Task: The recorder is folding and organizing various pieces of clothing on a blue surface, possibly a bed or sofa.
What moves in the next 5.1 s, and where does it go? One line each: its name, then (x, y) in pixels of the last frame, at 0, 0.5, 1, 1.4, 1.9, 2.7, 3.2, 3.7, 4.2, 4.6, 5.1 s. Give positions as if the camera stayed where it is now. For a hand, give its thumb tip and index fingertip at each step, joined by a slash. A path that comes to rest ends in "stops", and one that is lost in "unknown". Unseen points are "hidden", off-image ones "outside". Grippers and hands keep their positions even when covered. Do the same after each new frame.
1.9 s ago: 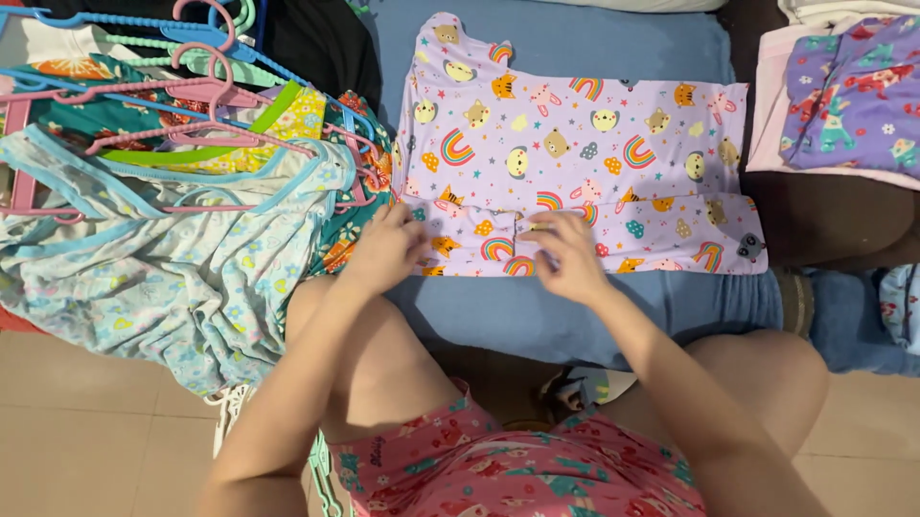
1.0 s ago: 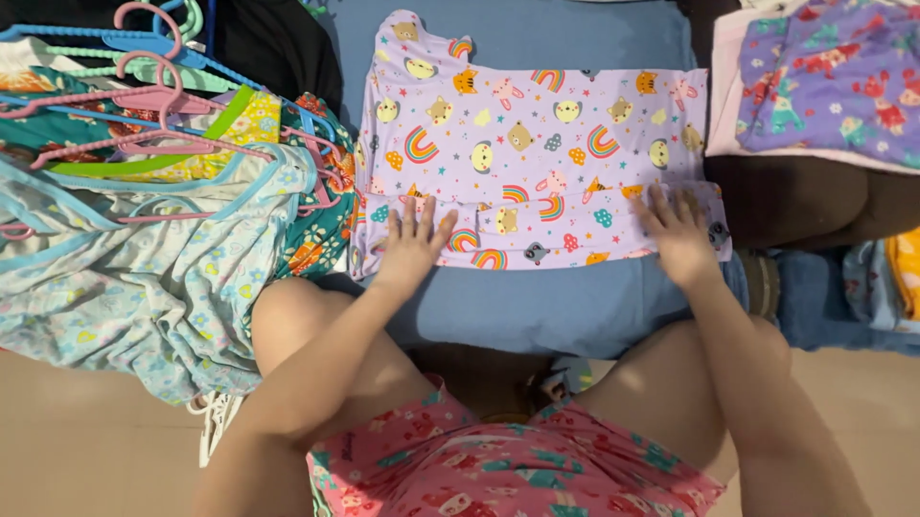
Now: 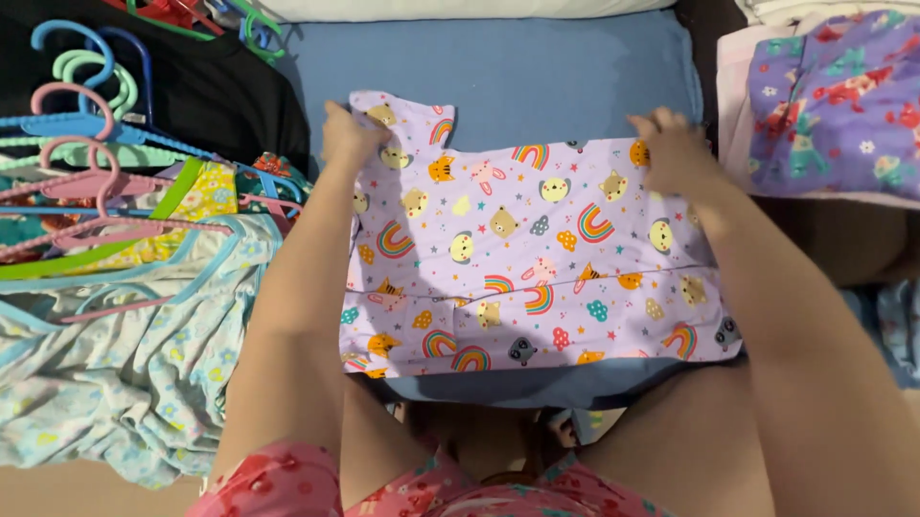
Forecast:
lavender animal-print shirt: (525, 251) (524, 283) (517, 300) (509, 293) (514, 281) (521, 288) (529, 284) (500, 288) (505, 286) (503, 290) (595, 293)
left hand: (385, 133)/(336, 97) (336, 262)/(326, 254) (341, 263)/(341, 260) (316, 234)/(315, 241) (312, 216)/(306, 205) (350, 361)/(346, 344) (338, 286)/(330, 274) (435, 302)/(422, 257) (583, 300)/(568, 246) (583, 297)/(570, 248) (656, 317)/(638, 263)
right hand: (655, 169)/(637, 120) (701, 261)/(700, 247) (677, 265)/(668, 239) (641, 231)/(645, 225) (644, 209)/(658, 201) (429, 334)/(421, 319) (442, 280)/(451, 267) (623, 265)/(637, 233) (684, 274)/(731, 276) (688, 276)/(712, 266) (838, 299)/(834, 269)

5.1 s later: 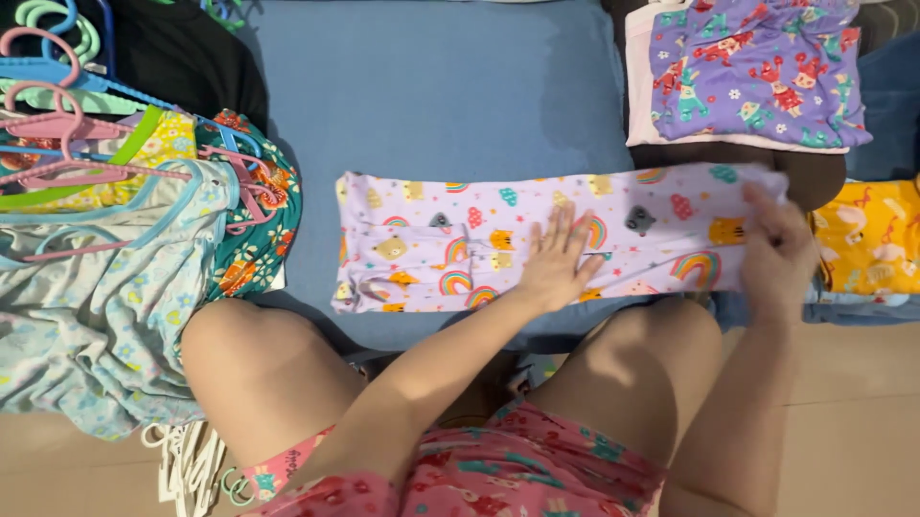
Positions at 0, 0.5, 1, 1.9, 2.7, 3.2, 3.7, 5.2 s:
lavender animal-print shirt: (539, 237) (454, 240) (431, 236) (435, 237) (421, 244) (394, 247) (383, 241) (469, 252)
left hand: (594, 256)/(578, 209) (369, 196)/(408, 198) (360, 220)/(332, 194) (451, 261)/(456, 221) (422, 226)/(413, 192) (352, 214)/(367, 214) (380, 240)/(361, 199) (447, 289)/(455, 260)
right hand: (739, 223)/(735, 197) (390, 265)/(395, 198) (471, 235)/(476, 202) (451, 254)/(449, 216) (489, 267)/(506, 228) (353, 283)/(358, 214) (390, 247)/(388, 211) (503, 297)/(507, 295)

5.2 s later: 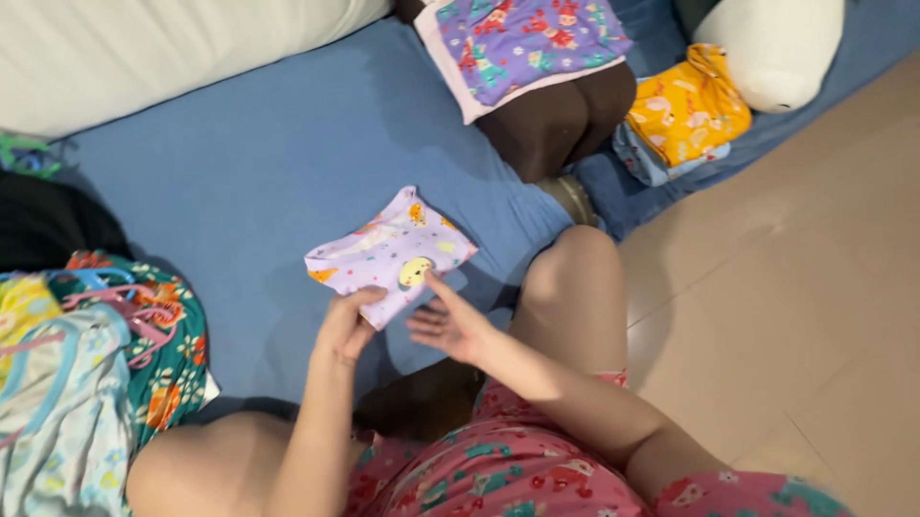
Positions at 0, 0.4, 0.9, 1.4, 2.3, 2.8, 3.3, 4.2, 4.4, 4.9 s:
lavender animal-print shirt: (391, 254) (564, 188) (722, 63) hidden hidden hidden (583, 184) stops
light blue floral tank top: (57, 416) (57, 416) (57, 416) (57, 416) outside hidden (208, 325) (302, 287) (304, 298) (276, 327)
pink plastic hanger: outside outside outside outside outside outside (254, 222) (205, 245) (177, 274) (7, 314)
left hand: (381, 291)/(380, 265) (490, 269)/(491, 232) (420, 286)/(429, 266) (317, 299)/(317, 286) outside (41, 278)/outside (306, 231)/(258, 192) (254, 228)/(269, 236) (183, 265)/(198, 262) (113, 307)/(115, 306)
right hand: (434, 278)/(440, 278) (603, 195)/(578, 178) (758, 63)/(752, 35) (625, 171)/(655, 145) (343, 266)/(331, 250) (387, 156)/(360, 98) (353, 210)/(351, 192) (418, 231)/(409, 240) (442, 244)/(430, 244) (398, 407)/(385, 409)

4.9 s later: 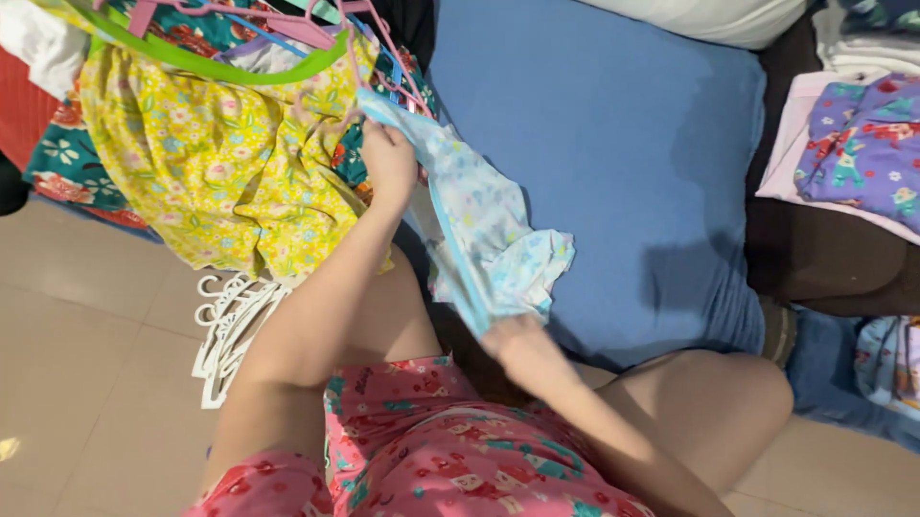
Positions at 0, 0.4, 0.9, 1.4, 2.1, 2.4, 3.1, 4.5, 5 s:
light blue floral tank top: (482, 230) (479, 260) (492, 232) (547, 221) (421, 239) (323, 276) (329, 296) (765, 217) (648, 273)
pink plastic hanger: (385, 86) (496, 111) (510, 172) (496, 240) (266, 169) (157, 251) (307, 362) hidden hidden
left hand: (389, 120)/(389, 120) (467, 188)/(461, 153) (462, 226)/(459, 204) (452, 265)/(471, 234) (210, 182)/(214, 163) (47, 282)/(76, 282) (297, 381)/(298, 383) (441, 109)/(460, 59) (506, 315)/(504, 305)
right hand: (502, 364)/(491, 356) (521, 187)/(526, 150) (618, 143)/(571, 135) (816, 177)/(781, 127) (460, 287)/(456, 239) (338, 320)/(348, 305) (330, 325)/(342, 306) outside outside

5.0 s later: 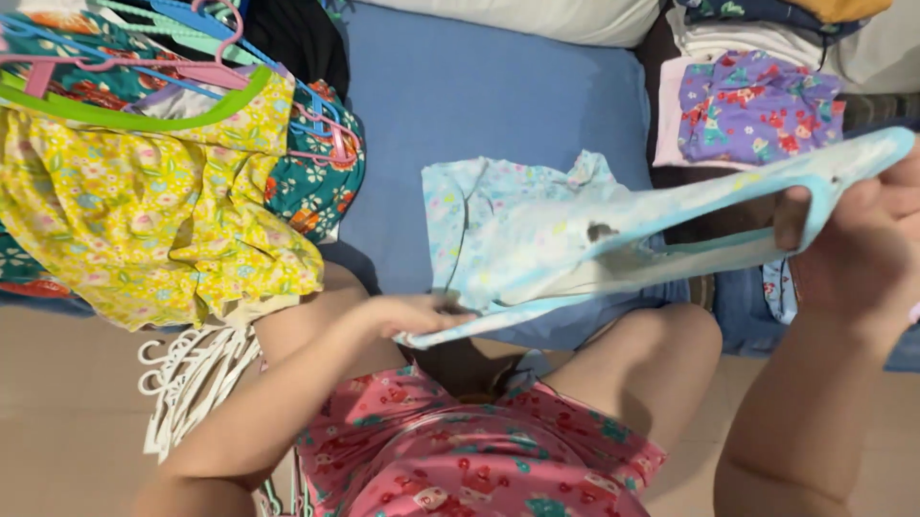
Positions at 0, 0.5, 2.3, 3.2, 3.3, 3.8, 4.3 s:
light blue floral tank top: (575, 237) (602, 216) (666, 203) (583, 229) (568, 190) (521, 179) (531, 123)
left hand: (471, 315)/(469, 309) (374, 199)/(389, 192) outside (333, 7)/outside outside (418, 19)/outside (446, 158)/(454, 140)
right hand: (857, 204)/(845, 195) (830, 186)/(845, 154) outside unknown

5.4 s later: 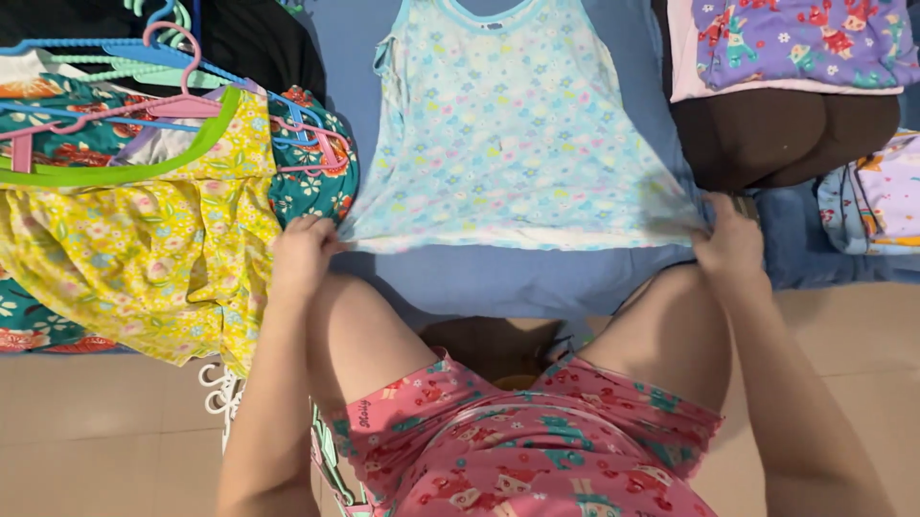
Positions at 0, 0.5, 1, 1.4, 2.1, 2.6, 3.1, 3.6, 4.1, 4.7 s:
light blue floral tank top: (510, 136) (509, 141) (515, 197) (524, 142) (508, 70) (511, 71) (452, 90) (429, 151) (432, 132) (516, 39)
left hand: (343, 243)/(332, 239) (310, 237)/(314, 227) (309, 320)/(327, 305) (311, 152)/(304, 145) (389, 110)/(339, 80) (359, 119)/(365, 125) outside (286, 91)/(301, 82) (228, 94)/(233, 74) outside
right hand: (695, 230)/(704, 197) (720, 252)/(703, 211) (750, 319)/(724, 303) (752, 147)/(753, 153) (639, 90)/(699, 35) (682, 110)/(680, 116) (770, 11)/(793, 6) (579, 118)/(586, 141) (619, 101)/(588, 101) outside

